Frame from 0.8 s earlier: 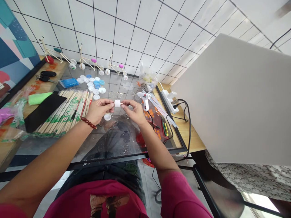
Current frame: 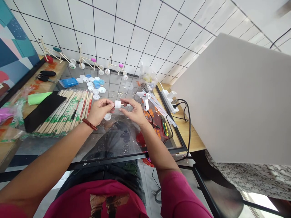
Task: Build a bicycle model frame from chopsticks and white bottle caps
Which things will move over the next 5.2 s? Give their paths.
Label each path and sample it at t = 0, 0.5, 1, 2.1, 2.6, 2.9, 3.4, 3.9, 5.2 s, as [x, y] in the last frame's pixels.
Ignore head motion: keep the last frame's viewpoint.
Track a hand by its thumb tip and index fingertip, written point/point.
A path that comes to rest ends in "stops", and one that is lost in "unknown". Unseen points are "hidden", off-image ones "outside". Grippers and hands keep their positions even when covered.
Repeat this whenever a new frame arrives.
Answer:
left hand: [118, 104]/[114, 106] [120, 108]/[117, 102] [121, 110]/[117, 105] [120, 106]/[116, 103] [119, 105]/[117, 100] [118, 103]/[115, 102] [118, 104]/[115, 102] [117, 106]/[117, 105] [115, 108]/[114, 110]
right hand: [118, 109]/[118, 101] [119, 110]/[119, 105] [119, 112]/[118, 107] [120, 106]/[117, 105] [123, 103]/[122, 104] [122, 104]/[120, 105] [122, 104]/[122, 106] [122, 105]/[124, 108] [121, 105]/[121, 107]

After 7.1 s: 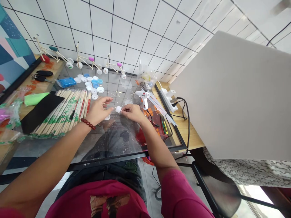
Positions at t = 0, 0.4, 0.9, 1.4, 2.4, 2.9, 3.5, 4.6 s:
white double bottle-cap wheel: [118, 110] [116, 109] [117, 110] [117, 108] [114, 109] [114, 109] [114, 109] [111, 104]
short chopstick piece: hidden hidden hidden hidden [105, 104] [106, 104] [123, 100] [121, 106]
left hand: [113, 109]/[113, 100] [116, 113]/[117, 106] [109, 110]/[114, 105] [114, 108]/[114, 107] [95, 93]/[94, 91] [104, 104]/[103, 104] [127, 104]/[121, 103] [114, 106]/[112, 102]
right hand: [121, 112]/[121, 114] [119, 112]/[119, 115] [120, 112]/[120, 114] [120, 110]/[119, 112] [123, 107]/[123, 109] [122, 107]/[122, 109] [122, 100]/[119, 101] [122, 109]/[118, 107]

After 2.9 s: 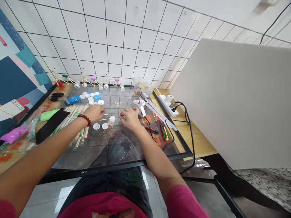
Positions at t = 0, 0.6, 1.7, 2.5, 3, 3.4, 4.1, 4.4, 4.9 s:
white double bottle-cap wheel: [112, 119] [112, 119] [109, 114] [111, 114] [110, 115] [111, 115] [108, 115] [105, 113] [104, 110]
short chopstick piece: [105, 114] [117, 110] [118, 115] [115, 112] [115, 113] [116, 114] [117, 119] stops
white hot glue gun: [140, 104] [140, 104] [140, 104] [140, 104] [140, 104] [140, 104] [140, 104] [140, 104] [133, 104]
left hand: [104, 115]/[104, 115] [120, 112]/[116, 112] [112, 116]/[111, 112] [114, 115]/[114, 111] [115, 116]/[114, 112] [115, 117]/[114, 113] [112, 117]/[109, 111] [108, 115]/[106, 111] [107, 112]/[104, 108]
right hand: [120, 116]/[120, 118] [116, 109]/[115, 111] [120, 118]/[117, 117] [117, 113]/[114, 113] [117, 113]/[114, 114] [116, 114]/[114, 115] [117, 118]/[118, 118] [134, 103]/[136, 106] unknown

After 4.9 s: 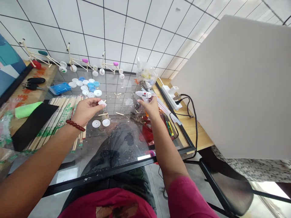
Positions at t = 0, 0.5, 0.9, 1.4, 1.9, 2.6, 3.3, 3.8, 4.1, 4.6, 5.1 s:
white hot glue gun: [136, 96] [128, 97] [125, 99] [125, 100] [125, 100] [126, 99] [138, 98] [146, 97] [146, 98] [145, 97] [128, 102]

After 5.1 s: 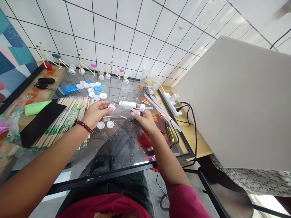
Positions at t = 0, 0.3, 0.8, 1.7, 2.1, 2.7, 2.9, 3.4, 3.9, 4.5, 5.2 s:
white double bottle-cap wheel: [112, 107] [112, 107] [112, 107] [110, 106] [110, 105] [110, 106] [111, 108] [113, 110] [113, 110] [114, 112] [115, 113]
short chopstick piece: [123, 117] [123, 117] [123, 117] [123, 117] [123, 117] [121, 115] [121, 112] stops
white hot glue gun: [133, 107] [132, 107] [132, 108] [148, 105] stops
left hand: [115, 110]/[110, 104] [115, 109]/[110, 103] [114, 109]/[110, 103] [113, 109]/[108, 104] [113, 108]/[108, 103] [114, 108]/[109, 103] [116, 111]/[110, 104] [119, 115]/[113, 107] [119, 114]/[113, 108] [120, 116]/[113, 110] [120, 118]/[114, 112]
right hand: [130, 113]/[130, 110] [129, 114]/[129, 111] [129, 114]/[129, 111] [145, 109]/[145, 105] [149, 117]/[152, 115] [124, 116]/[123, 117] [123, 115]/[121, 113] [121, 114]/[118, 114] stops

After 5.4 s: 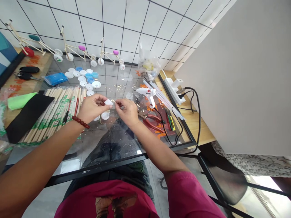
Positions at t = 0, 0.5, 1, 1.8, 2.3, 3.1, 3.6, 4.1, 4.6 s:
left hand: [114, 108]/[109, 102] [115, 108]/[109, 102] [113, 108]/[108, 104] [106, 97]/[105, 98] [113, 107]/[108, 101] [111, 102]/[107, 99] [112, 103]/[108, 100] [112, 104]/[108, 100] [112, 107]/[109, 102]
right hand: [115, 104]/[114, 104] [115, 104]/[113, 105] [115, 106]/[114, 105] [127, 106]/[123, 105] [123, 109]/[121, 111] [122, 110]/[120, 110] [123, 109]/[119, 109] [123, 105]/[120, 105] [115, 107]/[116, 108]

